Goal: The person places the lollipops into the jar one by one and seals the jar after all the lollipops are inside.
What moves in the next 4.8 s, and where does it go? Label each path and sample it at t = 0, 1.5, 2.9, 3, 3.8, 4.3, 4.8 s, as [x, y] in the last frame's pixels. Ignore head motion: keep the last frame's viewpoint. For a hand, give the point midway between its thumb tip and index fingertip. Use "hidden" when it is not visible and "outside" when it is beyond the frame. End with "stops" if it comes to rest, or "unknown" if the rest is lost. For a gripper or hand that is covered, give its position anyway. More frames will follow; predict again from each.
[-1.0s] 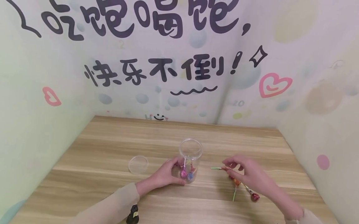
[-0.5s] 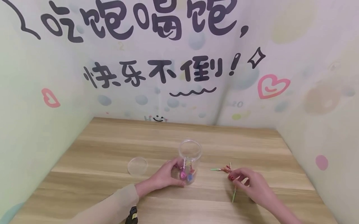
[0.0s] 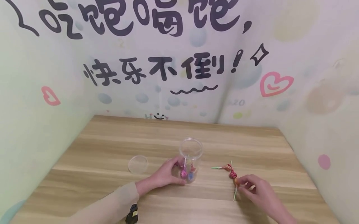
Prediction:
orange lollipop: [236, 183] [234, 172] [216, 135] [211, 134] [190, 144] [186, 151] [186, 152]
right hand: [237, 186] [237, 176] [221, 138] [218, 136] [197, 142] [191, 148] [192, 148]

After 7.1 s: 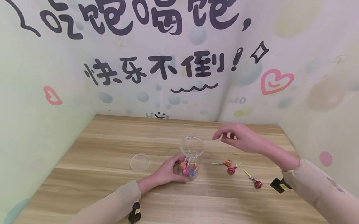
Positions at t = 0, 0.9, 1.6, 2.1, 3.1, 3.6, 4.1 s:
dark red lollipop with yellow stick: [257, 184] [257, 184] [257, 184] [248, 186] [237, 186] stops
right hand: [217, 140] [246, 160] [255, 178] [247, 181] [238, 184] stops

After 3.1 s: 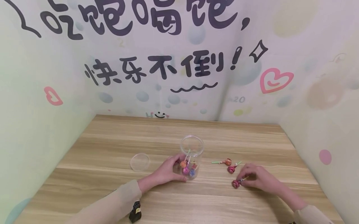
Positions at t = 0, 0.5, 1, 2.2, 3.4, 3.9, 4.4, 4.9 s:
dark red lollipop with yellow stick: [237, 184] [235, 183] [235, 183] [209, 136] [186, 146] [186, 147] [186, 148] hidden
right hand: [238, 182] [238, 182] [239, 181] [214, 136] [190, 143] [191, 144] [191, 144] [188, 144]

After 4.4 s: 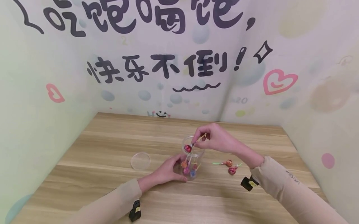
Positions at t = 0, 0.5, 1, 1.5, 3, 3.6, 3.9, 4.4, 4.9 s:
right hand: [193, 145] [190, 145] [190, 145] [199, 139] [236, 160] [235, 167] [233, 169] [232, 171] [233, 168]

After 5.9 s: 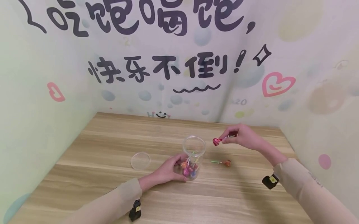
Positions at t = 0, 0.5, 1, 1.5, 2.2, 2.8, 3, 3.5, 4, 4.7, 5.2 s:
pink-red lollipop: [217, 141] [210, 132] [197, 138] [191, 145] [190, 147] [185, 167] stops
right hand: [221, 142] [214, 132] [201, 138] [194, 143] [192, 145] [191, 143] [191, 143] [196, 138] [210, 141] [223, 151] [226, 157]

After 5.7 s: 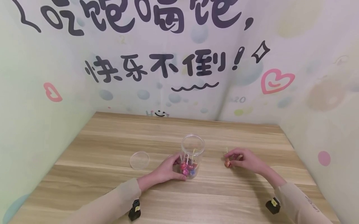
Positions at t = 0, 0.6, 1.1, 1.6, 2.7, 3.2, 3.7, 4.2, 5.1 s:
orange-red lollipop with green stick: [228, 164] [232, 164] [230, 165] [227, 164] [223, 155] [213, 138] [199, 134] [190, 143] [187, 150]
right hand: [226, 159] [232, 163] [232, 165] [230, 165] [229, 155] [219, 139] [206, 134] [197, 140] [192, 147]

